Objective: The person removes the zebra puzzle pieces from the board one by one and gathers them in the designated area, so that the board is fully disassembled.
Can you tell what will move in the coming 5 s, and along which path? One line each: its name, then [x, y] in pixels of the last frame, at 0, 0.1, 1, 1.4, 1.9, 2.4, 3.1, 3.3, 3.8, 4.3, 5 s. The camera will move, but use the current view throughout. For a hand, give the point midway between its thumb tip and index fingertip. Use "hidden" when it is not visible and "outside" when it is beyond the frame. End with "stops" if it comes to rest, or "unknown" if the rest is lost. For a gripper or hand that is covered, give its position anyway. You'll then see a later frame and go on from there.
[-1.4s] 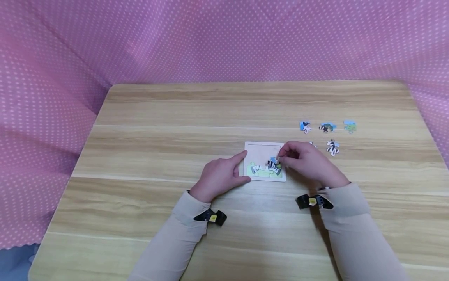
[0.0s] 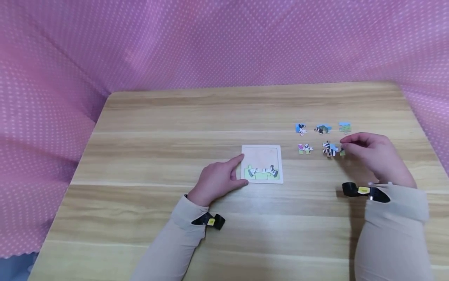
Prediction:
blue puzzle piece with zebra rump: [335, 149] [338, 149] [347, 149] stops
green corner puzzle piece with zebra foreleg: [250, 173] [250, 173] [250, 173] [250, 173] [250, 173] [250, 173] [250, 173] [251, 173] [250, 173] [250, 173] [268, 175]
right hand: [337, 143] [340, 144] [346, 145] [348, 141] [319, 135] [289, 145] [252, 173] [249, 175] [251, 173] [252, 172] [270, 173]

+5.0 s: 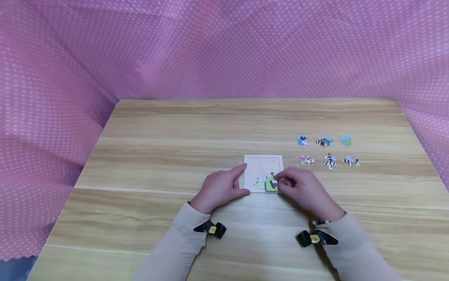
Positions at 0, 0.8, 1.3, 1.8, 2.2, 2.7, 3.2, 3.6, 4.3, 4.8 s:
green corner puzzle piece with zebra foreleg: [271, 185] [306, 182] [309, 183] hidden hidden hidden hidden hidden [309, 184] [309, 184]
green edge puzzle piece with zebra legs: [261, 184] [261, 184] [261, 184] [261, 184] [265, 185] [264, 185] [264, 185] [264, 185] [294, 180] [323, 177]
right hand: [272, 183] [307, 180] [311, 180] [284, 180] [264, 184] [264, 185] [264, 185] [266, 183] [297, 175] [325, 171]

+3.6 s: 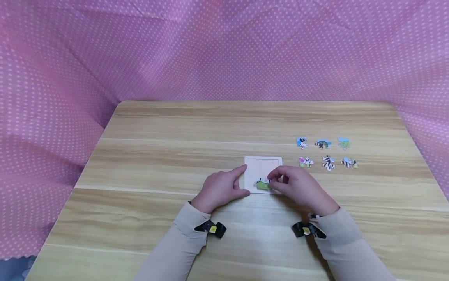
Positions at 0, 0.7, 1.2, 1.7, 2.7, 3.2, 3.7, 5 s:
green edge puzzle piece with zebra legs: [263, 184] [293, 179] [320, 177] [332, 181] stops
right hand: [265, 183] [295, 175] [323, 172] [330, 175] [301, 176] [275, 184] stops

